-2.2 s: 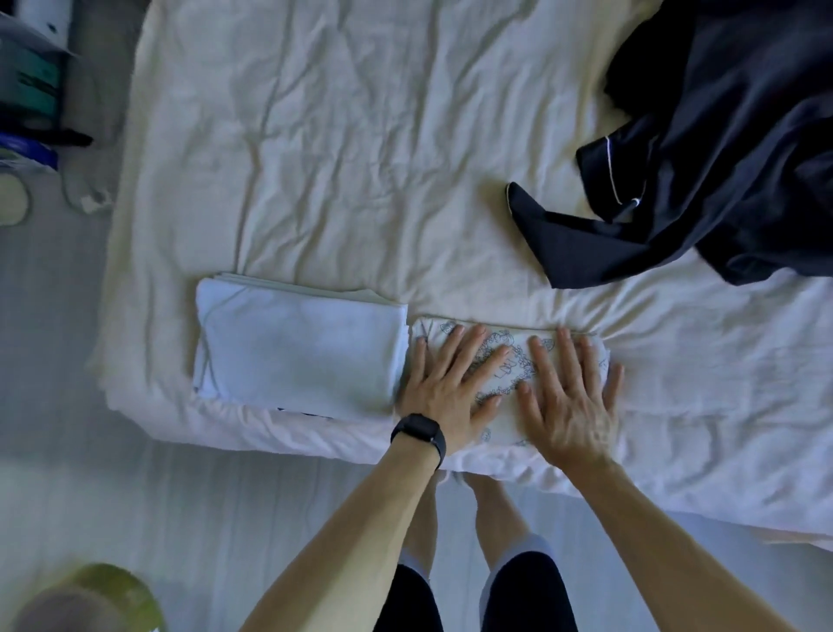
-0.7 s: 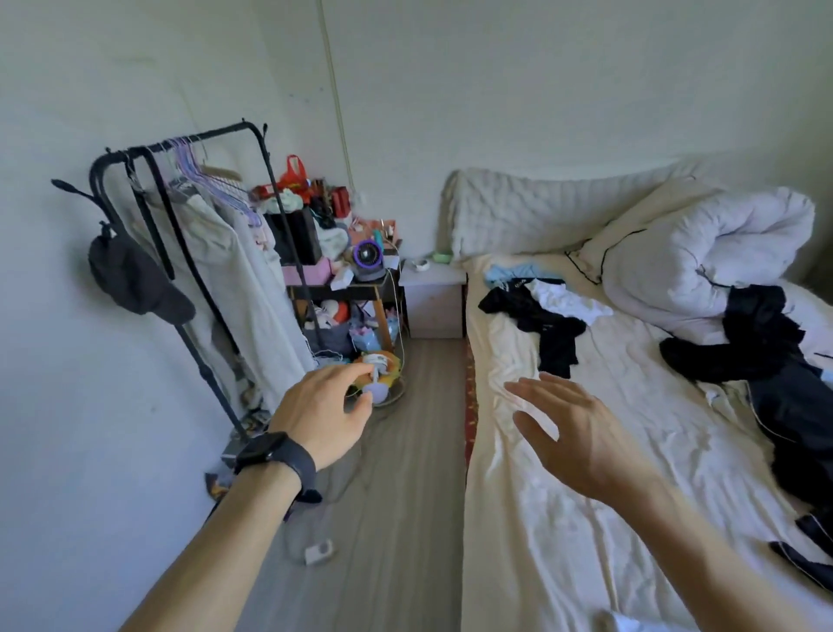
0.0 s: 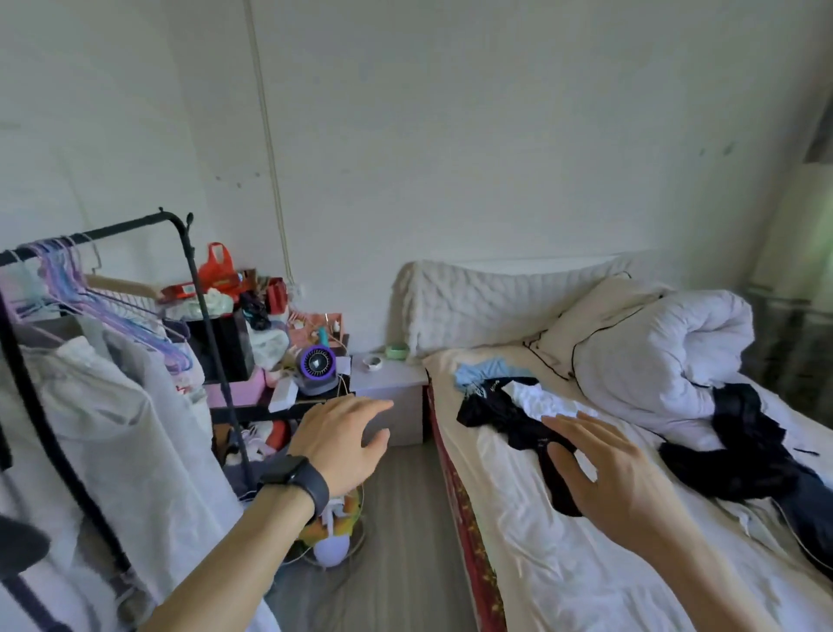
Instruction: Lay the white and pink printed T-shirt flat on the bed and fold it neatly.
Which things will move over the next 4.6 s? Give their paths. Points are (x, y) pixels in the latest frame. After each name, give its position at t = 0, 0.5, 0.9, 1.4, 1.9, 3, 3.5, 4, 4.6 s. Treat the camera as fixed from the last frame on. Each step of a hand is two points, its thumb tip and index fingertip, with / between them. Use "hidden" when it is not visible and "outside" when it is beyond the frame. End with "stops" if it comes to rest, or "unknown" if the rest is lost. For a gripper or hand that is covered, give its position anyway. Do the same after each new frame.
white T-shirt with pink lettering: (544, 403) (544, 403) (544, 403) (544, 403) (545, 401) (648, 390) (674, 387) (663, 370) (663, 374)
left hand: (384, 426)/(389, 398) (459, 347)/(466, 336) (473, 352)/(477, 347) (486, 388)/(492, 391) (483, 400)/(488, 398) (618, 359)/(604, 355) (682, 295)/(679, 299) (708, 280)/(706, 284) (651, 303)/(650, 307)
right hand: (557, 455)/(548, 426) (561, 366)/(562, 353) (543, 363)/(544, 351) (520, 395)/(523, 399) (509, 386)/(533, 383) (666, 340)/(660, 326) (771, 366)/(769, 365) (673, 286)/(704, 278) (682, 299)/(669, 287)

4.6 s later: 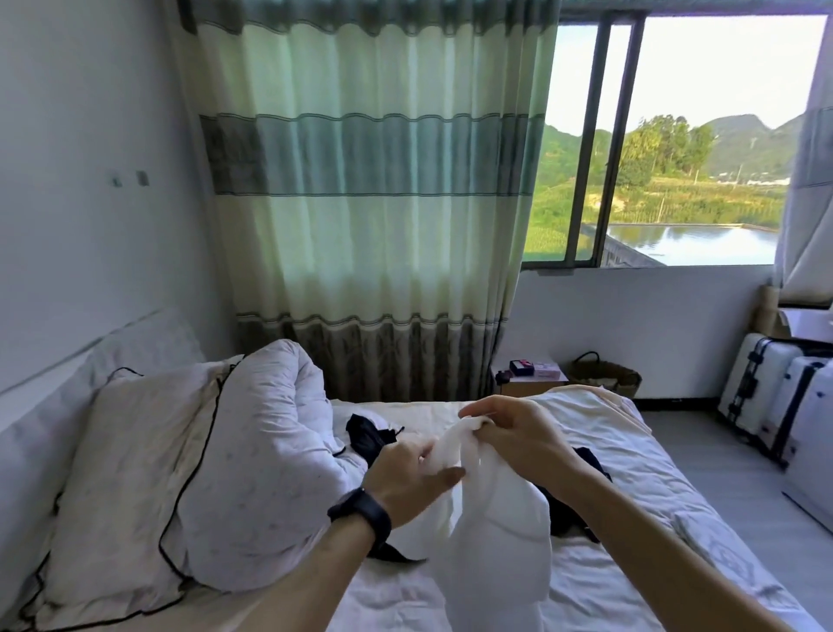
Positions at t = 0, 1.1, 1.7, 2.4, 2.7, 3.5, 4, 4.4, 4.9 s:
white T-shirt with pink lettering: (492, 534) (501, 552) (527, 566) (408, 555) outside outside outside outside outside
left hand: (459, 466)/(443, 467) (449, 420)/(470, 412) (498, 567)/(474, 551) (375, 452)/(356, 470) (329, 516)/(308, 524) (367, 612)/(370, 599) (400, 558)/(396, 574) outside outside
right hand: (482, 429)/(461, 422) (540, 488)/(523, 473) (519, 452)/(499, 446) (521, 457)/(529, 479) (491, 530)/(524, 542) (566, 602)/(566, 624) (669, 627)/outside outside outside

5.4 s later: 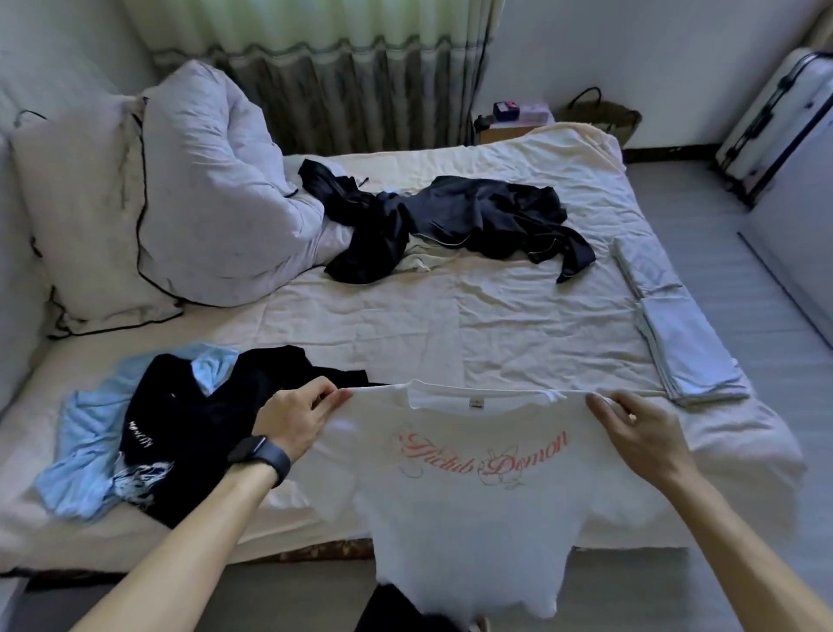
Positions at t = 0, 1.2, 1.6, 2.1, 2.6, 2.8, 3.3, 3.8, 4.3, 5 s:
white T-shirt with pink lettering: (475, 498) (447, 405) (448, 431) (449, 427) (445, 427) (444, 417) (453, 412) (473, 397) (476, 396) (453, 406)
left hand: (347, 389)/(335, 403) (396, 465)/(393, 470) (379, 511)/(372, 517) (404, 427)/(389, 405) (395, 345)/(387, 351) (388, 345)/(381, 344) (493, 360)/(490, 342) (537, 364)/(529, 356) (538, 354)/(532, 353) (454, 355)/(469, 359)
right hand: (592, 401)/(607, 425) (511, 455)/(511, 464) (528, 507)/(528, 510) (503, 424)/(518, 416) (477, 344)/(484, 344) (478, 339)/(489, 339) (522, 362)/(525, 368) (524, 363)/(527, 389) (530, 379)/(534, 392) (489, 405)/(489, 393)

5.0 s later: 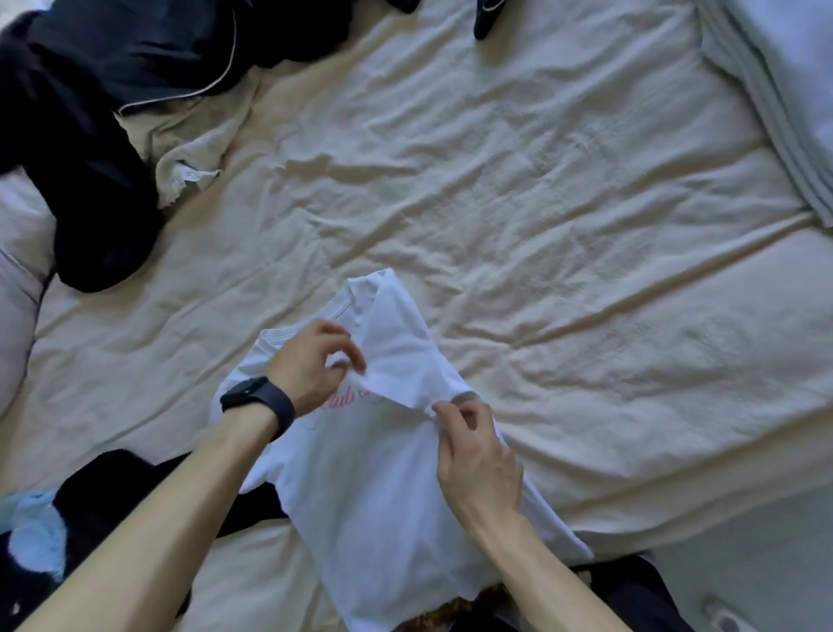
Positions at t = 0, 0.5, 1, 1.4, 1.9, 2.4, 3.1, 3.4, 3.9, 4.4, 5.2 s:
white T-shirt with pink lettering: (384, 463) (377, 458) (386, 449) (380, 454) (395, 452) (379, 453) (357, 466) (320, 484) (304, 495) (304, 487) (316, 498)
left hand: (337, 370)/(366, 366) (402, 291)/(387, 298) (426, 275)/(400, 270) (398, 330)/(381, 319) (395, 371)/(372, 347) (460, 384)/(386, 348) (251, 453)/(222, 467) (239, 465)/(243, 491) (241, 470)/(241, 477) (240, 473)/(241, 486) (262, 497)/(266, 490)
right hand: (446, 432)/(435, 407) (444, 380)/(446, 393) (432, 393)/(434, 399) (437, 398)/(434, 408) (439, 414)/(455, 448) (410, 327)/(404, 279) (251, 424)/(239, 391) (205, 421)/(208, 416) (199, 431)/(205, 420) (189, 429)/(201, 418) (292, 415)/(265, 426)

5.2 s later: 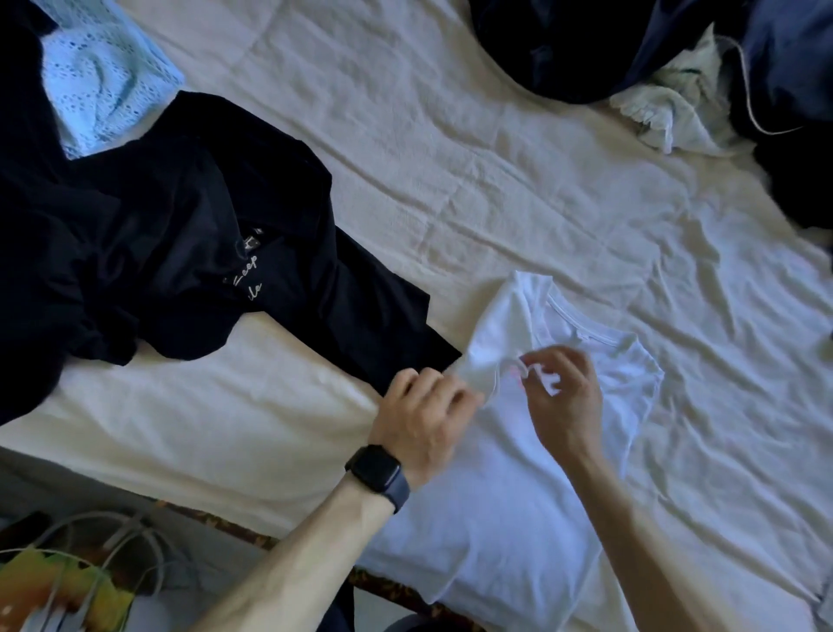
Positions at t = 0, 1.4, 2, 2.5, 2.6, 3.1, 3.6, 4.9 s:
white T-shirt with pink lettering: (501, 456) (495, 454) (509, 450) (515, 454) (515, 454) (509, 454) (507, 491) (515, 502)
left hand: (448, 398)/(464, 400) (452, 375)/(440, 366) (455, 354)/(439, 369) (523, 383)/(537, 334) (517, 378)/(530, 330) (382, 522)/(358, 494) (328, 569)/(326, 570) (441, 384)/(427, 403)
right hand: (526, 370)/(518, 358) (495, 274)/(500, 281) (512, 361)/(518, 364) (591, 419)/(623, 396) (582, 425)/(610, 395) (552, 595)/(568, 599) outside (638, 495)/(632, 509)

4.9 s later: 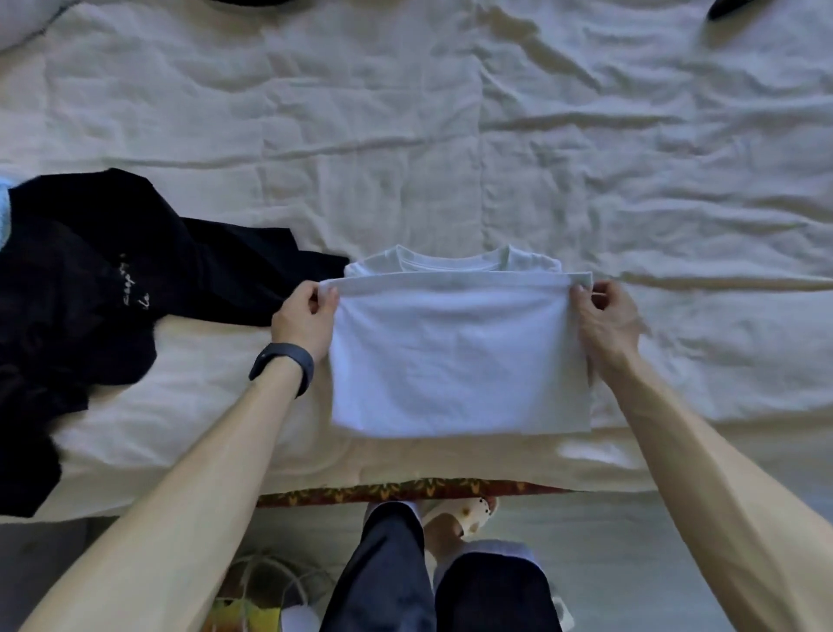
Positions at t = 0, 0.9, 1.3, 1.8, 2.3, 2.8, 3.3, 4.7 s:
left hand: (333, 288)/(328, 310) (350, 286)/(322, 288) (347, 386)/(340, 399) (345, 399)/(325, 389) (392, 254)/(373, 252) (370, 257)/(352, 262) (406, 278)/(394, 243) (567, 422)/(555, 359)
right hand: (579, 284)/(578, 298) (560, 285)/(584, 287) (573, 394)/(572, 413) (585, 401)/(587, 413) (562, 256)/(578, 266) (592, 251)/(588, 258) (551, 257)/(570, 246) (648, 405)/(643, 360)

